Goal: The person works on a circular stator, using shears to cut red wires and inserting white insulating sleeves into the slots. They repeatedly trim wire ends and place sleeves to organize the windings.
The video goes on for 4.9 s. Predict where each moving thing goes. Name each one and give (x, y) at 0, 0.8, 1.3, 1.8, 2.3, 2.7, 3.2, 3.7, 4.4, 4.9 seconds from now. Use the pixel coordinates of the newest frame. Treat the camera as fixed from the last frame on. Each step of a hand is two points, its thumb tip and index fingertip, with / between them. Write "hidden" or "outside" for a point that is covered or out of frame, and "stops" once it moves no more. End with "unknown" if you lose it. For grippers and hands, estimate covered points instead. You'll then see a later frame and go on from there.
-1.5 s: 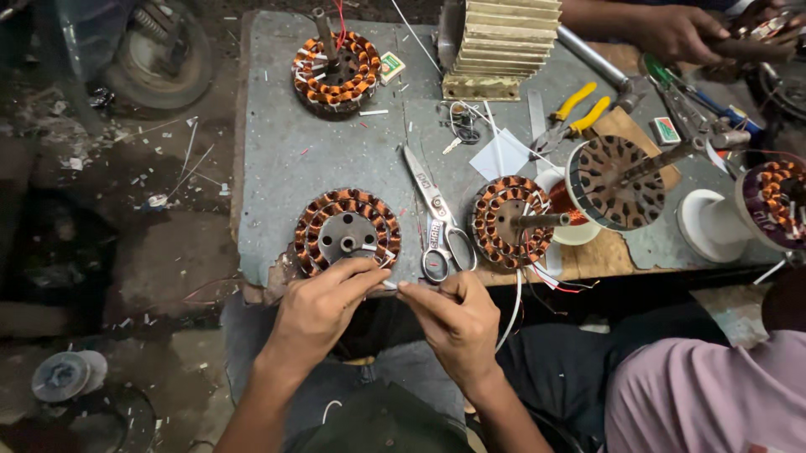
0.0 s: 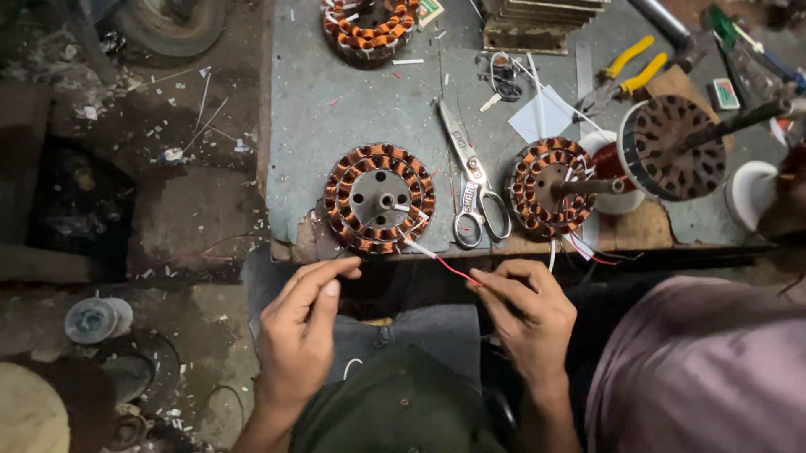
red lead wire: (458, 273) (400, 299) (399, 291) (427, 268) (423, 265) (440, 194) (454, 198) (445, 189) (360, 210) (346, 212)
white insulating sleeve: (422, 249) (422, 249) (422, 249) (422, 249) (422, 249) (428, 228) (434, 201) (441, 201) (417, 201) hidden
left hand: (332, 285)/(349, 263) (327, 280)/(340, 260) (328, 267)/(339, 247) (368, 229)/(388, 214) (366, 224)/(388, 203) (375, 223)/(391, 191) (381, 229)/(393, 198) (360, 230)/(365, 204) (331, 214)/(329, 204) (304, 213)/(313, 208)
right hand: (471, 287)/(480, 270) (430, 286)/(422, 276) (423, 282)/(417, 270) (444, 259)/(435, 246) (438, 248)/(433, 239) (439, 191)/(449, 160) (430, 210)/(435, 189) (429, 206)/(442, 190) (425, 210)/(432, 198) (428, 212)/(439, 197)

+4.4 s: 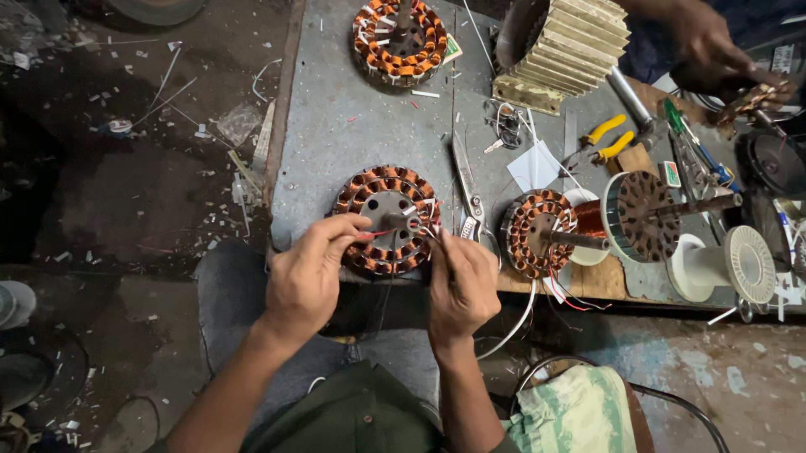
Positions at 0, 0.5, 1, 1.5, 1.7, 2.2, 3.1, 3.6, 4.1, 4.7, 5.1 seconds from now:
red lead wire: (377, 233) (361, 232) (357, 238) (362, 253) (363, 255) (364, 257) (358, 257) (356, 262) (425, 289) (443, 277) (442, 278)
left hand: (350, 233)/(350, 223) (321, 228)/(328, 223) (319, 234)/(325, 233) (325, 244)/(332, 240) (325, 246)/(332, 241) (326, 245)/(333, 243) (309, 239)/(319, 236) (338, 269)/(330, 231) (408, 238)/(427, 216) (402, 235)/(409, 208) (402, 235)/(409, 209)

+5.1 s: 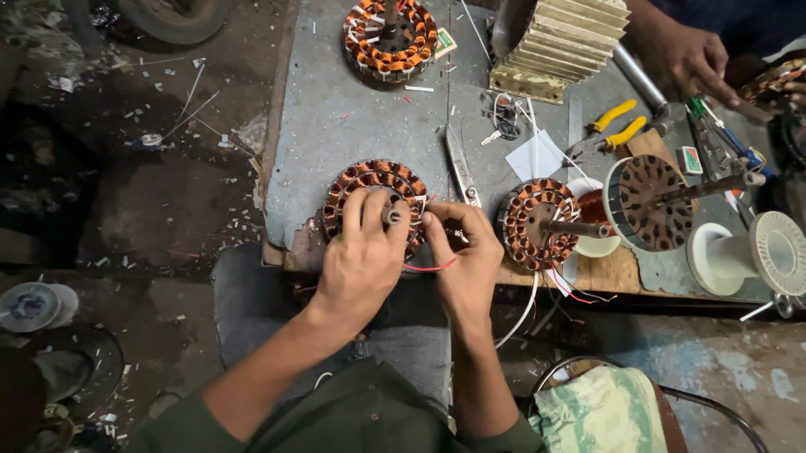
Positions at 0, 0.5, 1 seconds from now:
right hand: (428, 217)/(435, 209) (419, 216)/(433, 180) (415, 216)/(423, 181)

